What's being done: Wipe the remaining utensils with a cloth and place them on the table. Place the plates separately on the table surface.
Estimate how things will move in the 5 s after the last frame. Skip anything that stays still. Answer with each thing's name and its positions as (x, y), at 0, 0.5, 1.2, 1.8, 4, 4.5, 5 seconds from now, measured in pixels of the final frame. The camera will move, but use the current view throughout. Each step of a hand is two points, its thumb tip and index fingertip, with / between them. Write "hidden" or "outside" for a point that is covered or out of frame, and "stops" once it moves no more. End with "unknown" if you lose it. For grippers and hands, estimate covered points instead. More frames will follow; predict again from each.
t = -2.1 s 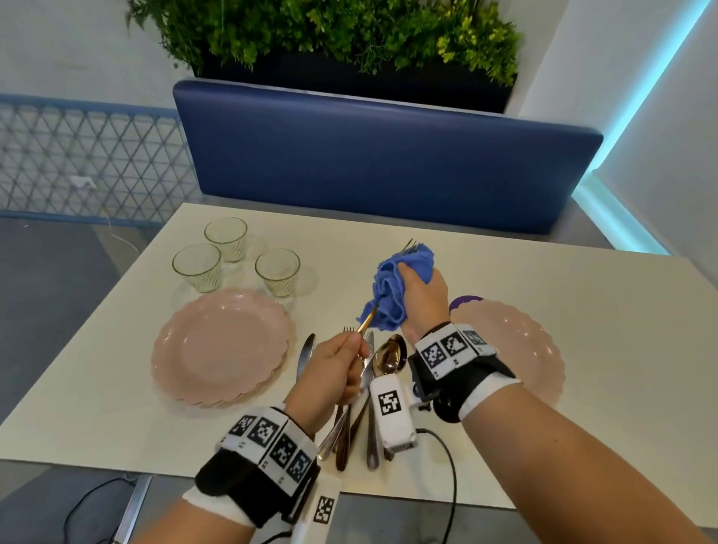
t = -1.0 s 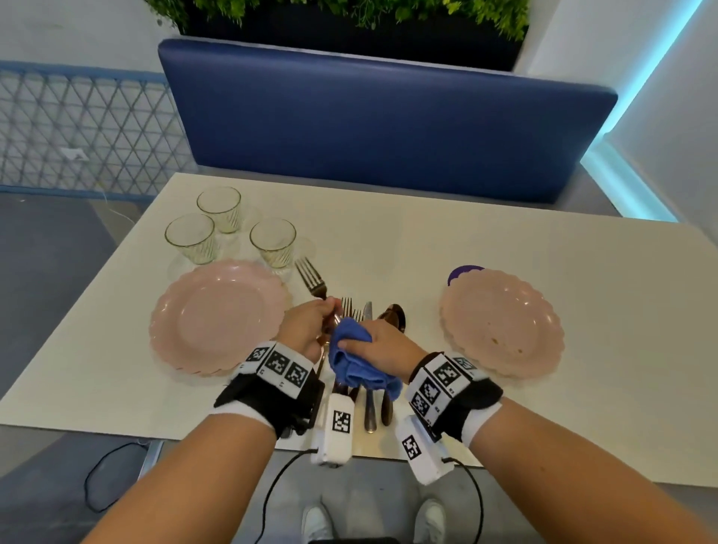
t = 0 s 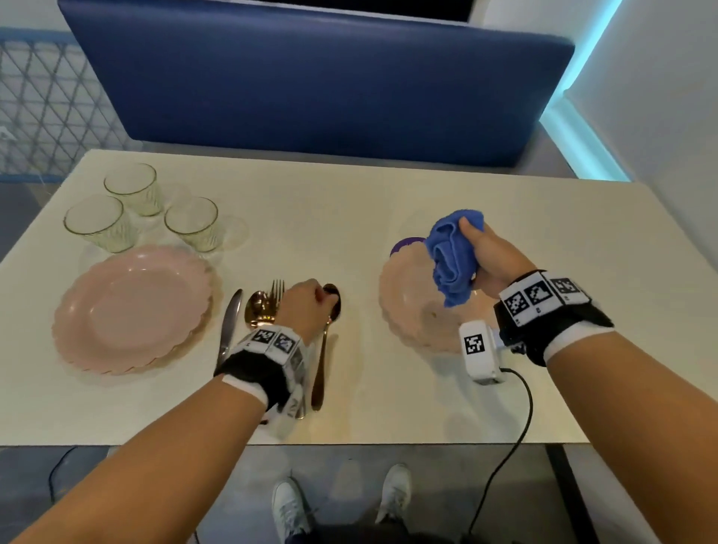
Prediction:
blue cloth: (454, 254) (499, 257) (401, 193) (238, 193) hidden outside outside
pink scalloped plate: (426, 299) (456, 283) (398, 228) (204, 256) (137, 305) (137, 305) (184, 279)
left hand: (333, 293)/(323, 299) (389, 274)/(388, 279) (322, 202)/(355, 224) (140, 222)/(190, 229) unknown
right hand: (462, 215)/(442, 227) (497, 234)/(491, 236) (390, 221)/(388, 190) (219, 227)/(218, 195) unknown

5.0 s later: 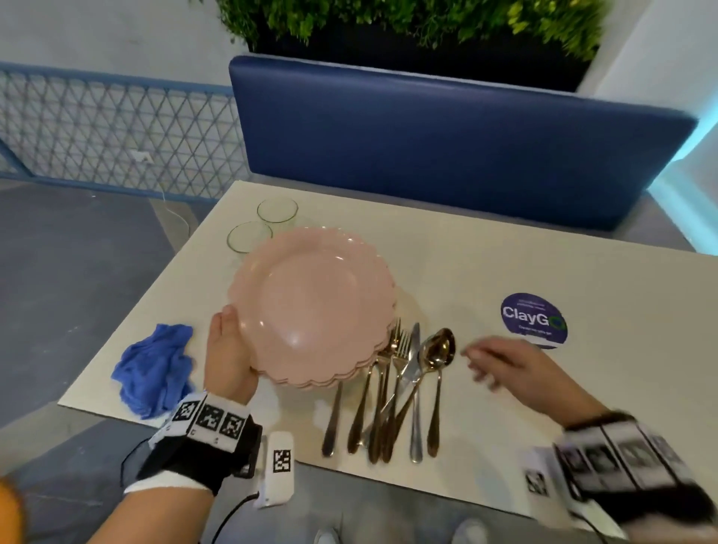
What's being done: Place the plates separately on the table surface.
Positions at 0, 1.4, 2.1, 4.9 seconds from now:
pink scalloped plate: (314, 303) (520, 250) (519, 254) (494, 251)
pink scalloped plate: hidden (423, 259) (446, 256) (711, 283)
left hand: (228, 306)/(244, 305) (385, 250)/(385, 274) (410, 228)/(421, 241) unknown
right hand: (471, 352)/(460, 357) (576, 267)/(572, 263) (553, 249)/(544, 256) unknown

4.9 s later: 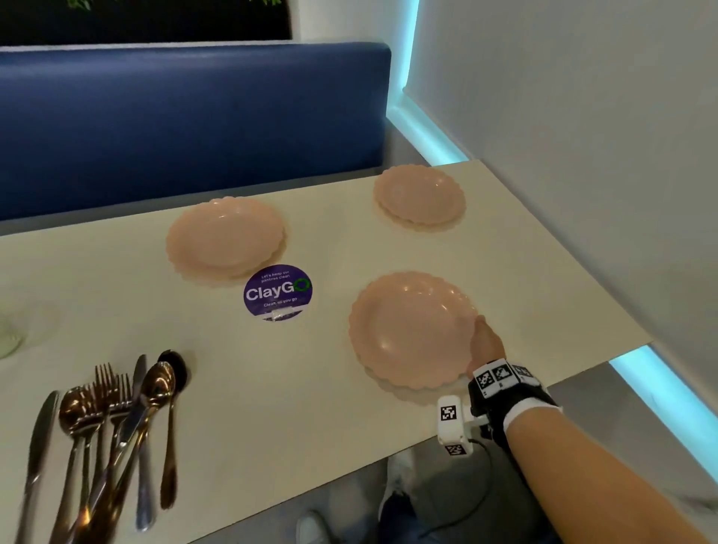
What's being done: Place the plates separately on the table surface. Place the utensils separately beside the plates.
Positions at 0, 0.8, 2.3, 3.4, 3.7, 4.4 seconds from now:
bunch of cutlery: (107, 449) (107, 449) (76, 449) (185, 338) (272, 301) (327, 296)

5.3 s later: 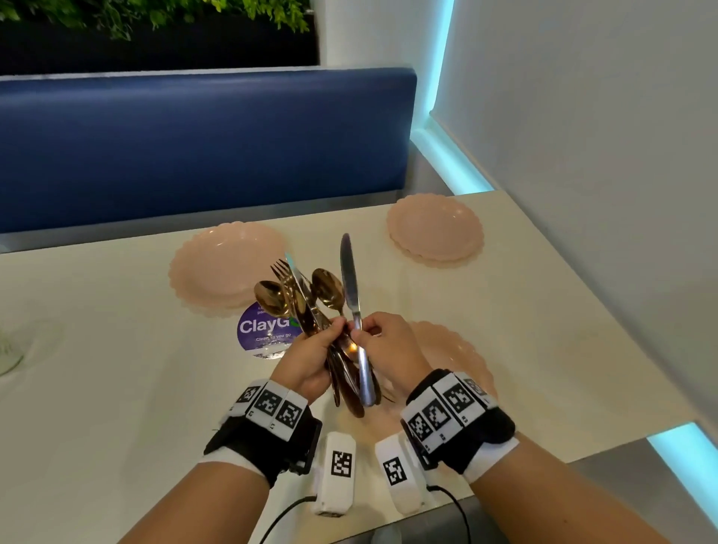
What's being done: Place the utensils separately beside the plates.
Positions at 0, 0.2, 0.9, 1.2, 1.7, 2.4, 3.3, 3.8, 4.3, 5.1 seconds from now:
bunch of cutlery: (320, 331) (324, 336) (365, 340) (376, 343) (401, 345) (420, 353) (407, 355) (333, 376) (252, 400) (149, 417)
silver table knife: (356, 320) (431, 292) (492, 359) (496, 367) (505, 370) stops
gold spoon: hidden hidden hidden hidden (424, 338) (530, 356) (517, 358) stops
gold fork: hidden hidden hidden hidden hidden hidden hidden hidden (308, 347) (328, 404)
left hand: (344, 320)/(355, 322) (342, 321)/(349, 323) (382, 328)/(392, 331) (393, 330)/(410, 336) (424, 338)/(436, 340) (442, 342)/(452, 351) (429, 348)/(443, 359) (355, 358)/(377, 367) (281, 393)/(296, 401) (177, 402)/(197, 407)
right hand: (352, 329)/(353, 336) (428, 303)/(423, 308) (512, 387)/(506, 374) (519, 395)/(508, 381) (426, 344)/(426, 353) (527, 362)/(523, 351) (440, 333)/(435, 339) (351, 376)/(346, 365) (310, 369)/(311, 365) (345, 451)/(342, 425)

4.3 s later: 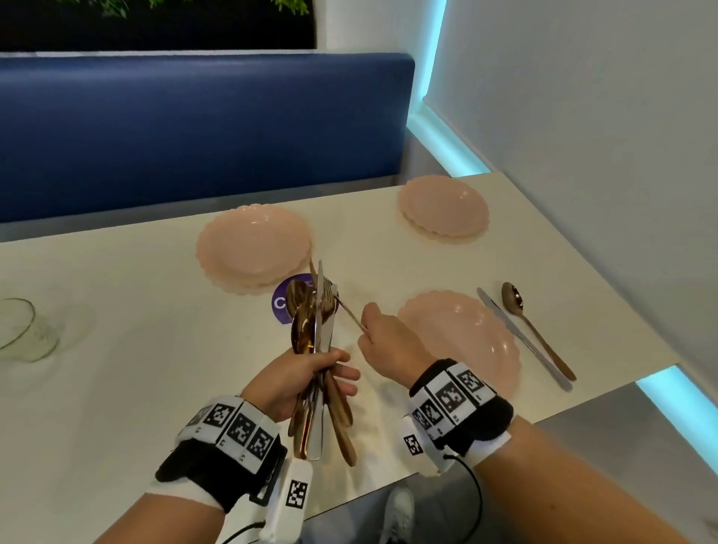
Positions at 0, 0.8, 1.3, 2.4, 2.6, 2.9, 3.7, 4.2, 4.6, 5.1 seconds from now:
bunch of cutlery: (315, 361) (220, 382) (220, 396) (196, 328) (151, 331) (76, 327) outside outside outside (2, 285)
gold fork: (351, 315) (367, 369) (383, 372) hidden hidden (376, 351) stops
silver table knife: hidden hidden hidden (210, 308) (239, 270) (256, 322) (149, 288) (154, 250) (165, 232) (168, 237)
left hand: (342, 352)/(354, 360) (244, 367)/(263, 370) (245, 378)/(264, 380) (214, 301)/(240, 298) (172, 300)/(194, 290) (96, 294)/(126, 284) (7, 280)/(42, 267) (6, 259)/(41, 248) (1, 255)/(36, 242) (17, 256)/(49, 244)
right hand: (364, 331)/(364, 327) (392, 406)/(385, 385) (399, 417)/(399, 399) (215, 309)/(206, 317) (247, 275)/(239, 253) (259, 320)/(252, 312) (170, 299)/(174, 307) (167, 263)/(172, 268) (175, 240)/(179, 244) (172, 245)/(180, 246)

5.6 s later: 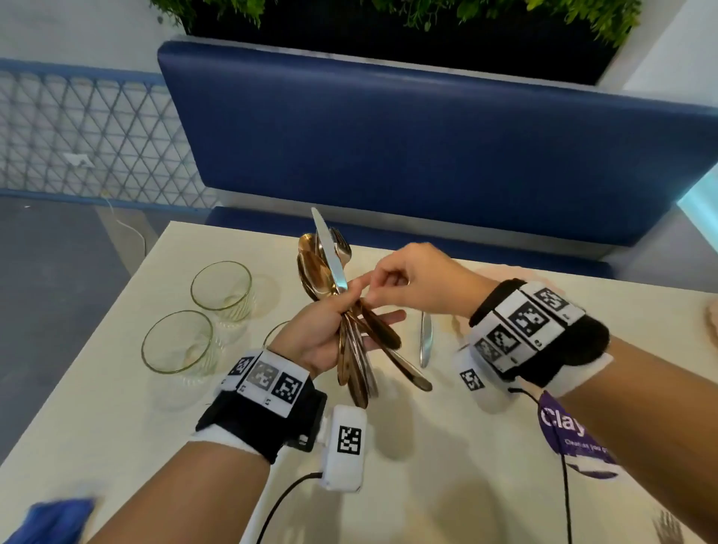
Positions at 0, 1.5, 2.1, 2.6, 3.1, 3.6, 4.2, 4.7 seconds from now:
bunch of cutlery: (346, 308) (313, 285) (323, 286) (357, 299) (519, 340) outside (557, 363) (509, 336)
gold fork: hidden hidden hidden hidden hidden outside outside (612, 367)
left hand: (361, 280)/(386, 281) (335, 256)/(358, 267) (344, 258)/(366, 269) (381, 294)/(403, 274) (549, 325)/(576, 304) outside (589, 345)/(591, 319) (532, 324)/(539, 308)
right hand: (362, 295)/(366, 294) (394, 271)/(408, 271) (396, 294)/(413, 276) (399, 240)/(396, 240) (556, 323)/(539, 327) outside outside/(715, 272) (631, 364)/(611, 362)

